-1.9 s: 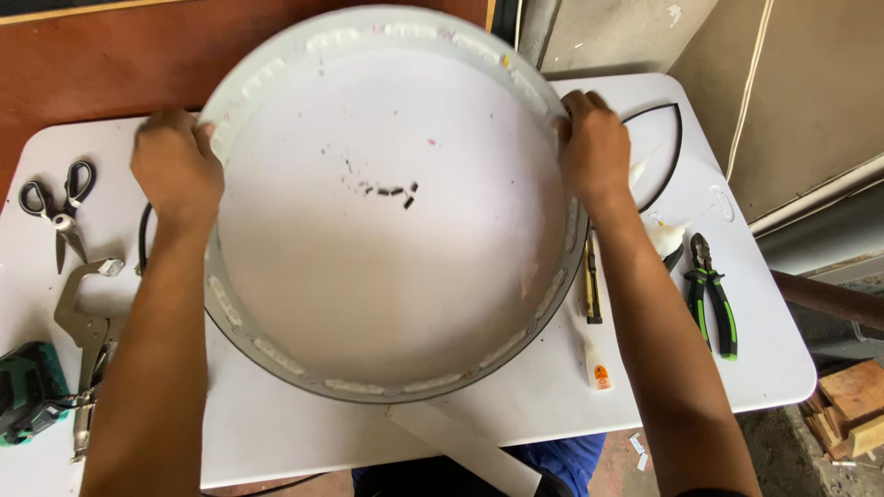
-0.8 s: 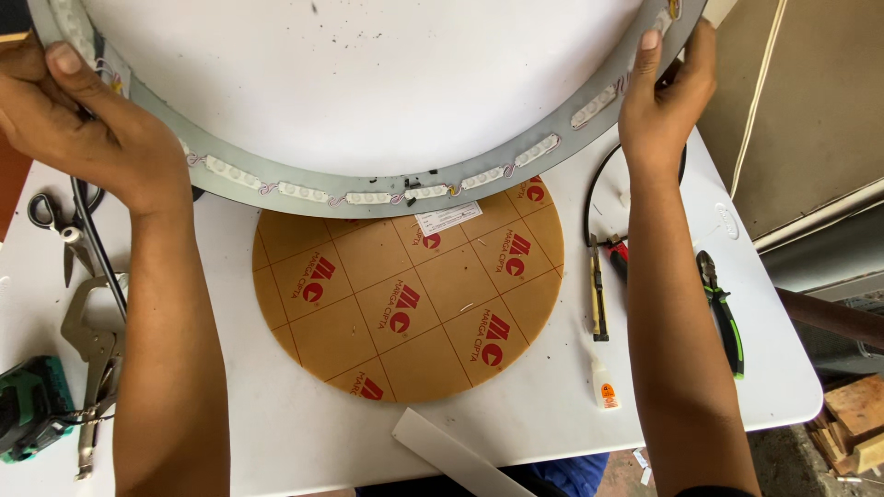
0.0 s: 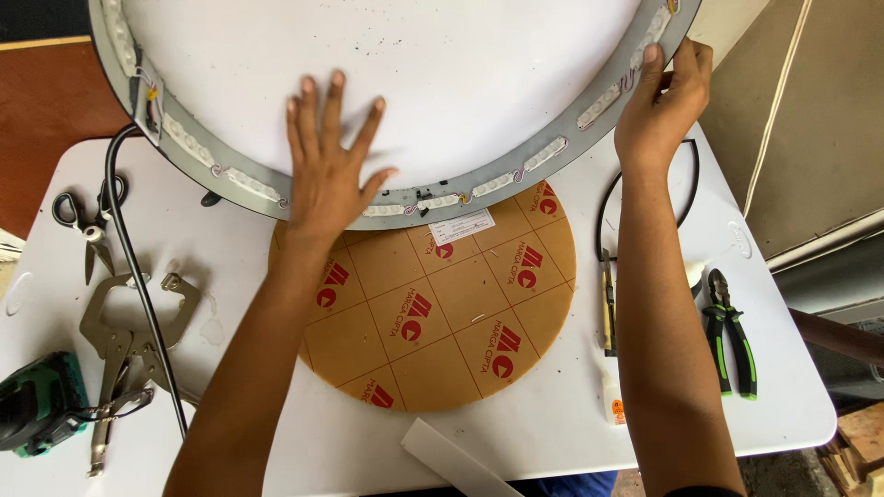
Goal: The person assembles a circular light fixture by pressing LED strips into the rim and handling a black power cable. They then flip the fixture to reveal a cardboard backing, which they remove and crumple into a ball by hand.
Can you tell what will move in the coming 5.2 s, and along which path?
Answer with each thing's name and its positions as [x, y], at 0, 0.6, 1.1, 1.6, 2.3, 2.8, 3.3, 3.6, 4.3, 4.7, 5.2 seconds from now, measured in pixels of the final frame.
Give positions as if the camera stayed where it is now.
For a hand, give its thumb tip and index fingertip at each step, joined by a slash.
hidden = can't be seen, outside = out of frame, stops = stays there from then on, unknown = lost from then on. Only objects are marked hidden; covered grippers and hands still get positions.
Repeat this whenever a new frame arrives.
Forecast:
round LED light fixture with black power cable: [387, 62] [326, 33] [324, 75] [314, 76] [324, 53] [334, 36] [343, 36] [359, 37] [331, 57] [310, 51] [311, 54]
left hand: [401, 166]/[379, 102] [418, 228]/[431, 198] [416, 223]/[430, 198] [415, 222]/[429, 195] [412, 222]/[428, 197] [408, 221]/[422, 205] [410, 220]/[426, 200] [412, 222]/[428, 205] [410, 220]/[423, 209] [407, 217]/[401, 216] [408, 220]/[395, 223]
right hand: [660, 47]/[656, 77] [613, 65]/[636, 24] [608, 81]/[629, 55] [604, 83]/[621, 60] [408, 93]/[422, 49] [340, 202]/[299, 164] [270, 151]/[225, 96] [305, 201]/[276, 177] [323, 196]/[292, 183] [331, 205]/[320, 188] [333, 206]/[330, 192]

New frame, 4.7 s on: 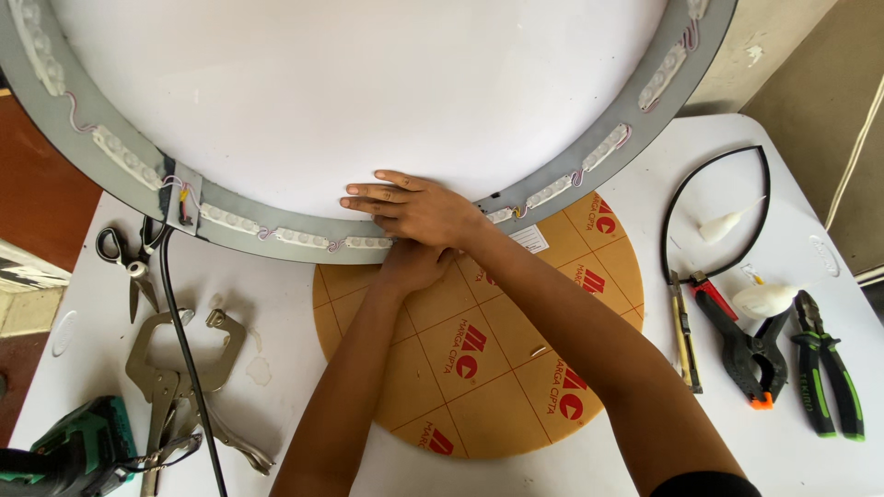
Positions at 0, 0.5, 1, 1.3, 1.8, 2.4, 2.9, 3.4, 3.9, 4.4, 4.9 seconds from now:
round LED light fixture with black power cable: [359, 76] [359, 79] [358, 80] [363, 81] [368, 87] [358, 98] [383, 102] [387, 114] [358, 97] [350, 80] [311, 77]
left hand: [458, 243]/[449, 241] [460, 246]/[443, 249] [466, 247]/[457, 244] [464, 244]/[461, 235] [455, 249]/[455, 250] [473, 261]/[481, 240] [467, 252]/[480, 226] [467, 260]/[480, 234] [458, 254]/[455, 247] [466, 251]/[483, 225] [439, 228]/[445, 224]
right hand: [381, 234]/[369, 217] [383, 235]/[380, 220] [384, 236]/[382, 224] [385, 228]/[371, 219] [230, 101]/[155, 42] [325, 224]/[314, 209] [266, 232]/[201, 193] [282, 247]/[254, 230] [380, 224]/[384, 200] [572, 107]/[632, 65] [395, 206]/[434, 131]

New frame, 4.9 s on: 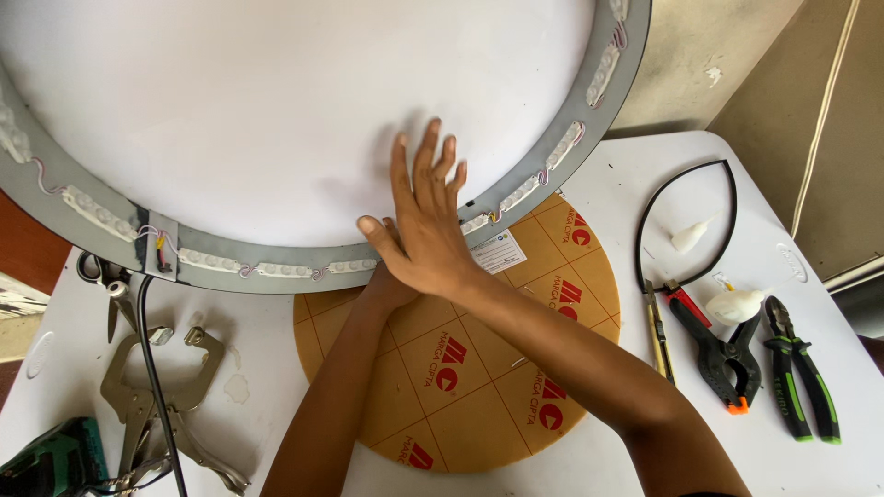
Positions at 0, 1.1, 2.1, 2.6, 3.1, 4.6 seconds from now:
round LED light fixture with black power cable: [293, 99] [330, 97] [300, 83] [314, 91] [313, 102] [292, 107]
left hand: [419, 241]/[425, 237] [447, 258]/[462, 238] [428, 261]/[456, 237] [439, 259]/[450, 251] [425, 267]/[429, 279] [421, 244]/[432, 213]
right hand: [367, 214]/[403, 144] [466, 131]/[535, 112] [221, 76]/outside [341, 257]/[331, 235] [142, 73]/[111, 3] [441, 246]/[433, 228]

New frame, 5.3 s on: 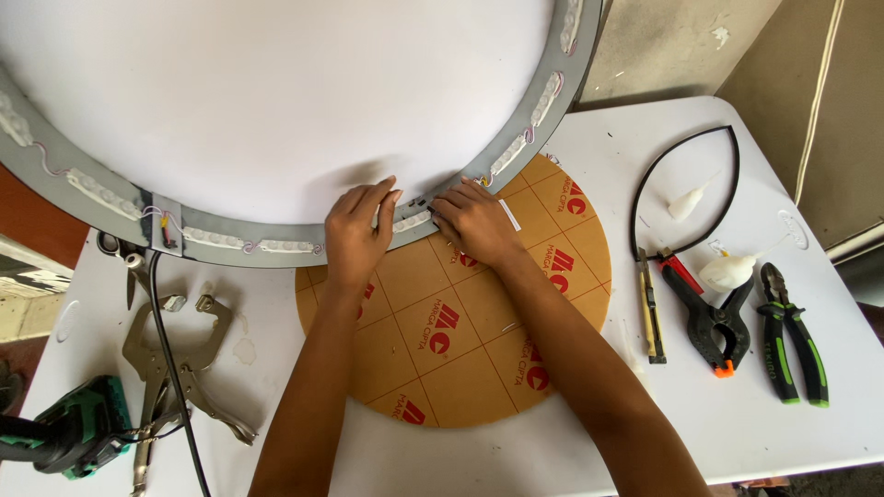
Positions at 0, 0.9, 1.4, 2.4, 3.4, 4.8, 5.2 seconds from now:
round LED light fixture with black power cable: [276, 86] [237, 57] [253, 71] [305, 87] [310, 159] [330, 141] [349, 153]
left hand: [394, 192]/[395, 180] [36, 44]/[17, 50] outside outside [184, 108]/[153, 162] [152, 16]/[176, 87] [237, 26]/[205, 164]
right hand: [436, 218]/[434, 208] [434, 199]/[445, 179] [336, 107]/[347, 108] outside [459, 10]/outside outside/[442, 32] outside

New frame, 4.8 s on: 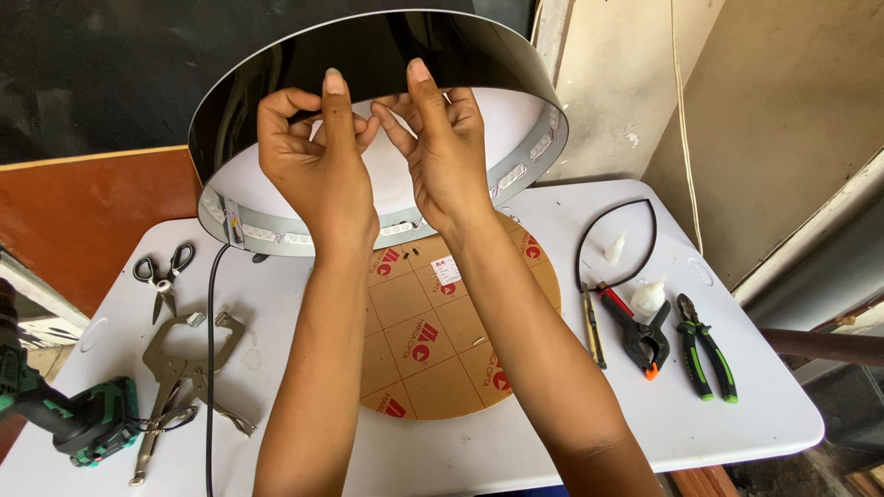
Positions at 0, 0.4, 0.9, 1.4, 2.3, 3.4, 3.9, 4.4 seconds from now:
round LED light fixture with black power cable: [377, 135] [387, 137] [386, 157] [394, 195] [412, 280] [412, 290] [416, 284] [423, 289]
left hand: [330, 78]/[323, 106] [357, 84]/[333, 131] [372, 166]/[353, 203] [385, 220]/[378, 248] [382, 396]/[368, 397] [324, 246]/[292, 254] [351, 223]/[318, 222] [341, 231]/[307, 234]
right hand: [418, 67]/[429, 98] [431, 66]/[426, 73] [433, 153]/[419, 162] [473, 177]/[441, 168] [515, 308]/[526, 307] [469, 228]/[507, 199] [484, 229]/[523, 198] [483, 229]/[524, 203]

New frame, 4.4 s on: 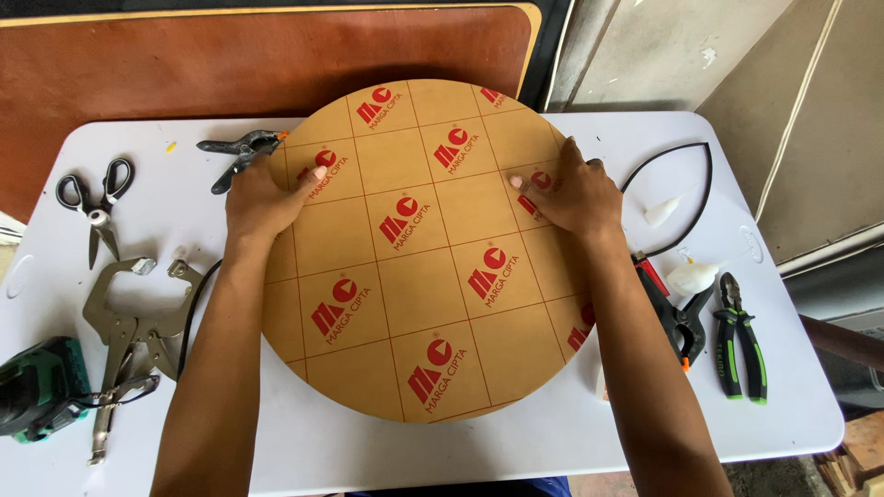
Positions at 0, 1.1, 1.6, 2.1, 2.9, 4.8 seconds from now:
round LED light fixture with black power cable: [428, 248] [427, 250] [427, 248] [431, 251] [432, 256] [448, 4]
left hand: [323, 166]/[279, 163] [310, 183]/[273, 165] [332, 244]/[309, 214] [360, 253]/[316, 202] [301, 292]/[271, 269] unknown
right hand: [511, 181]/[568, 145] [534, 195]/[570, 160] [539, 205]/[560, 167] [528, 212]/[558, 172] [542, 245]/[569, 188] [643, 47]/[614, 53]

